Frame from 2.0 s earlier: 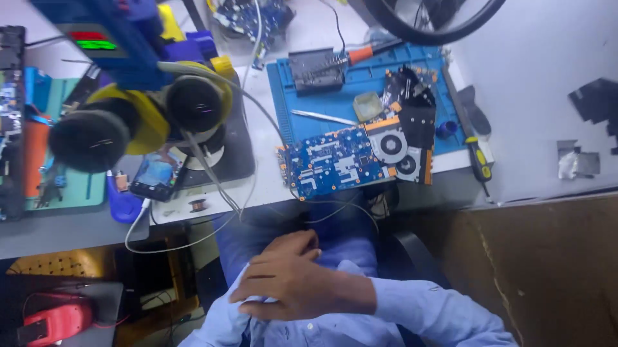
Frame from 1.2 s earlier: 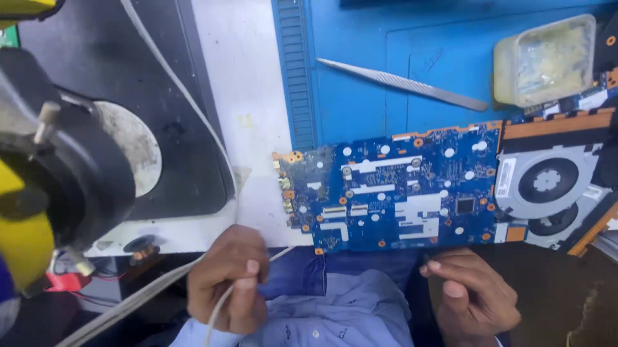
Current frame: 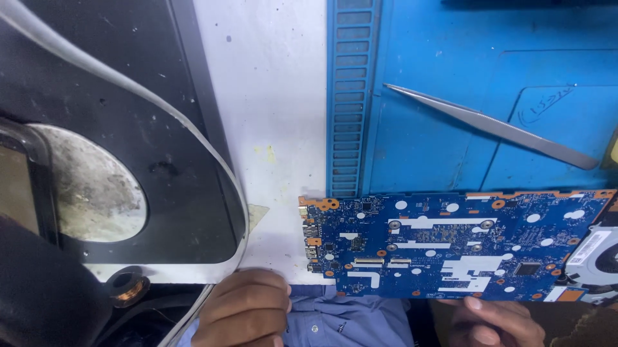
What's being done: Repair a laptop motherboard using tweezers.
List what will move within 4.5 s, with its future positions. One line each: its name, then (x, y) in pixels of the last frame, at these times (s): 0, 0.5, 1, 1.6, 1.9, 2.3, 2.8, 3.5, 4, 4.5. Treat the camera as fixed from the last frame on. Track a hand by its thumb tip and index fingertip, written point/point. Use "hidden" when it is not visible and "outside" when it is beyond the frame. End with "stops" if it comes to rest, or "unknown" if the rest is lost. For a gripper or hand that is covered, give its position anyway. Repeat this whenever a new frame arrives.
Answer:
left hand: (292, 338)/(276, 327) (291, 325)/(279, 319) (294, 322)/(278, 317) (294, 318)/(279, 316) (296, 318)/(281, 314) (298, 318)/(282, 314) (297, 315)/(281, 311) (297, 314)/(280, 311) stops
right hand: (480, 318)/(480, 295) (477, 313)/(485, 292) (483, 309)/(481, 291) (485, 315)/(477, 294) (483, 314)/(478, 293) (483, 313)/(477, 291) (481, 308)/(478, 290) (485, 307)/(480, 291) (479, 305)/(478, 288) (478, 309)/(474, 289)

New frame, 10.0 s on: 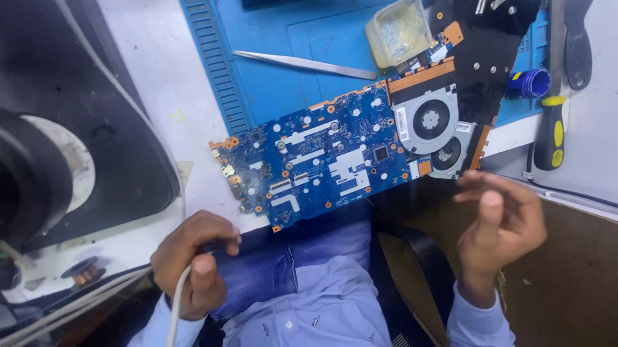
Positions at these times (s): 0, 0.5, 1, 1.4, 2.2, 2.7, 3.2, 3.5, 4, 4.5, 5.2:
blue laptop motherboard with fan: (343, 150) (343, 150) (343, 150) (343, 150) (343, 150) (343, 150) (330, 161) (295, 176) (288, 181) (293, 173) (293, 173)
black-covered board with fan: (478, 77) (472, 85) (476, 86) (480, 78) (481, 77) (478, 77) (472, 83) (469, 90) (496, 95) (519, 76) (522, 81)
white cable: (178, 294) outside outside outside outside (160, 327) stops
left hand: (204, 251)/(226, 231) (194, 251)/(218, 231) (131, 271)/(199, 228) (131, 270)/(202, 230) (198, 261)/(169, 238) (338, 251)/(328, 170) (338, 221)/(348, 126) (308, 238)/(316, 143) (301, 241)/(309, 152) (300, 234)/(313, 147) (310, 228)/(310, 146)
right hand: (487, 192)/(488, 181) (472, 161)/(487, 145) (463, 164)/(485, 144) (494, 149)/(514, 133) (515, 139)/(523, 128) (499, 143)/(522, 130) (497, 142)/(522, 132) (518, 136)/(539, 128) (572, 128)/(577, 119) (581, 67)/(572, 67) (588, 70)/(586, 64)

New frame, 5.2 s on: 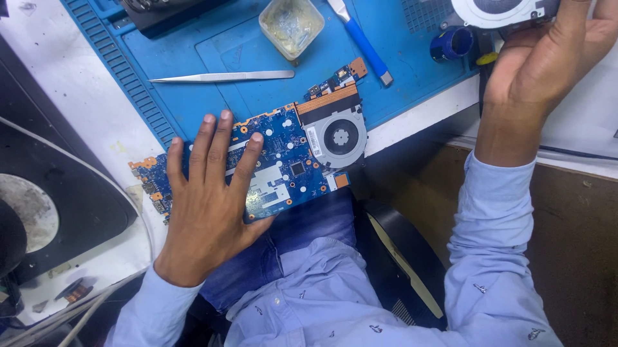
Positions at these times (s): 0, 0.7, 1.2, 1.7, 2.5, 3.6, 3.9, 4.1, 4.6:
metal tweezers: (223, 77) (223, 77) (223, 77) (223, 77) (223, 77) (223, 77) (223, 77) (223, 77) (244, 105)
small blue jar: (451, 44) (451, 44) (451, 44) (451, 44) (451, 44) (451, 44) (502, 40) (476, 29) (425, 8)
file with black and yellow handle: (486, 59) (486, 59) (486, 59) (486, 59) (575, 37) (541, 54) stops
left hand: (282, 213)/(259, 137) (277, 213)/(261, 130) (274, 218)/(254, 125) (277, 220)/(261, 127) (279, 205)/(249, 130) (235, 183)/(223, 143) (292, 203)/(258, 138) (289, 203)/(265, 147) (289, 246)/(266, 163)

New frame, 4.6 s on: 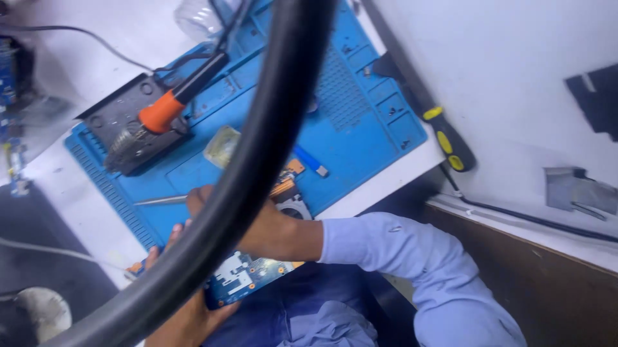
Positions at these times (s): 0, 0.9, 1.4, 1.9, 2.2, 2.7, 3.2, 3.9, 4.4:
metal tweezers: (179, 200) (434, 146) (454, 128) (448, 122) (447, 121) (445, 119) (446, 118) (438, 123) (433, 127)
left hand: (242, 306)/(207, 239) (240, 297)/(201, 247) (239, 271)/(200, 228) (237, 269)/(199, 227) (236, 270)/(200, 228) (243, 272)/(202, 227) (244, 272)/(202, 227) (245, 271)/(204, 227) (250, 271)/(204, 225)
right hand: (207, 223)/(201, 200) (433, 142)/(441, 136) (431, 120)/(431, 107) (422, 117)/(422, 104) (423, 117)/(422, 105) (424, 116)/(422, 104) (426, 114)/(423, 103) (418, 116)/(419, 104) (412, 118)/(415, 107)

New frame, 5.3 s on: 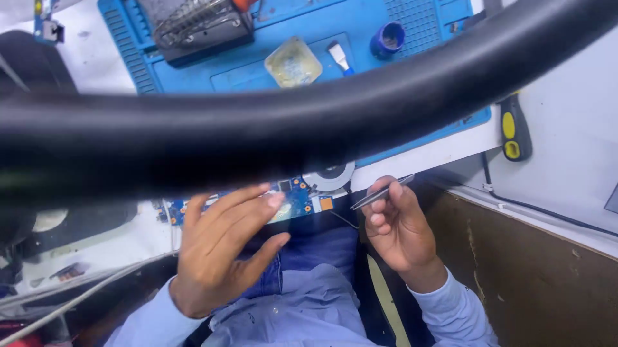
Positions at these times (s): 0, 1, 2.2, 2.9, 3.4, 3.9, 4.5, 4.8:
metal tweezers: (382, 192) (335, 200) (334, 233) (320, 252) (329, 242) (329, 242) (331, 235) (333, 232)
left hand: (284, 234)/(272, 201) (262, 237)/(261, 221) (249, 269)/(252, 261) (245, 268)/(246, 262) (300, 258)/(305, 250) (301, 257)/(310, 248) (299, 250)/(316, 240) (296, 245)/(317, 243)
right hand: (403, 186)/(381, 188) (351, 189)/(330, 197) (338, 234)/(324, 225) (336, 268)/(316, 241) (307, 260)/(309, 249) (310, 258)/(307, 250) (310, 252)/(312, 235) (310, 247)/(312, 232)

